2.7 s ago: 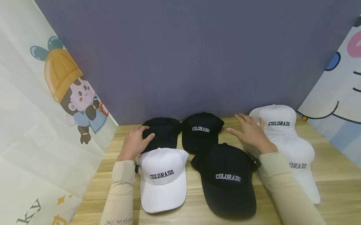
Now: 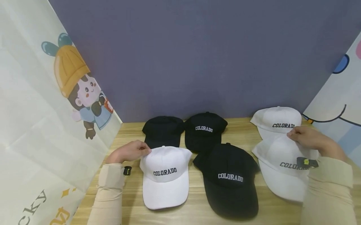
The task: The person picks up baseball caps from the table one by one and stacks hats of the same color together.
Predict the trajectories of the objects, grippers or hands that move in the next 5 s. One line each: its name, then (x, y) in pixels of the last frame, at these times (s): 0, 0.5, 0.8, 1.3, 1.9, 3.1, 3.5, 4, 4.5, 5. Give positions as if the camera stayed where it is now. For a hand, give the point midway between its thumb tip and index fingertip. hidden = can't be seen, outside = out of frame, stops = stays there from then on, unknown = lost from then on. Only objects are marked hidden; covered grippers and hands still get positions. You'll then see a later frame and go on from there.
white Colorado baseball cap: (286, 166) (285, 166) (284, 163) (283, 156) (282, 141) (257, 134) (253, 136) (242, 141) (211, 144) hidden
right hand: (295, 136) (292, 134) (293, 132) (294, 125) (300, 112) (298, 106) (299, 104) (292, 105) (278, 109) (262, 114)

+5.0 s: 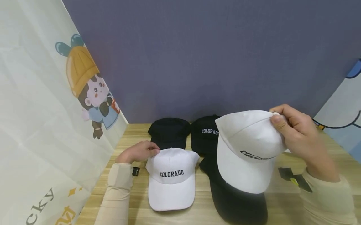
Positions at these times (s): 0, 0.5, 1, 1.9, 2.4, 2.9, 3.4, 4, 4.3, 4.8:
white Colorado baseball cap: (249, 151) (229, 155) (219, 159) (203, 166) (197, 169) (196, 172) (191, 175) (184, 177) (179, 181) (176, 184)
right hand: (274, 118) (253, 123) (241, 127) (223, 137) (216, 140) (212, 144) (205, 147) (194, 150) (187, 153) (180, 154)

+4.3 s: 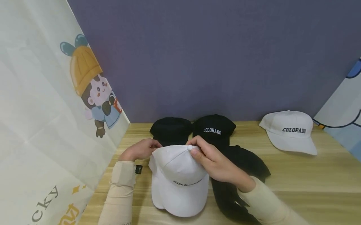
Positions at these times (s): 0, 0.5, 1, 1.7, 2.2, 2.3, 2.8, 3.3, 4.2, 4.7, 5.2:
right hand: (189, 151) (183, 153) (182, 150) (183, 152) (180, 157) (180, 158) (179, 159) (180, 162) (183, 166) (195, 154) (228, 131)

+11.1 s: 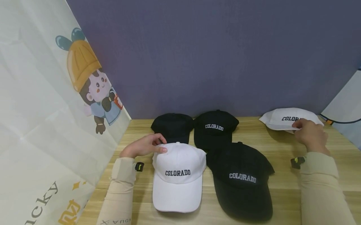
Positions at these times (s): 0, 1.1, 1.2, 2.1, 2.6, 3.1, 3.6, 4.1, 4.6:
white Colorado baseball cap: (290, 120) (283, 118) (283, 117) (282, 113) (281, 109) (279, 107) (272, 103) (265, 103) (252, 105)
right hand: (302, 130) (305, 115) (305, 114) (305, 106) (306, 102) (300, 99) (291, 97) (284, 98) (279, 98)

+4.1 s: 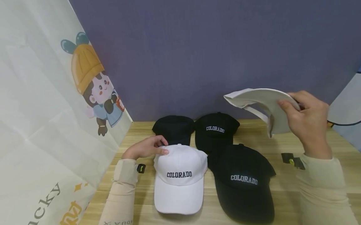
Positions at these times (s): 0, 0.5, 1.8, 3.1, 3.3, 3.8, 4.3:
white Colorado baseball cap: (265, 105) (253, 106) (218, 123) (201, 133) (198, 136) (187, 141) (179, 147)
right hand: (284, 100) (278, 100) (245, 119) (226, 129) (224, 131) (210, 139) (200, 147)

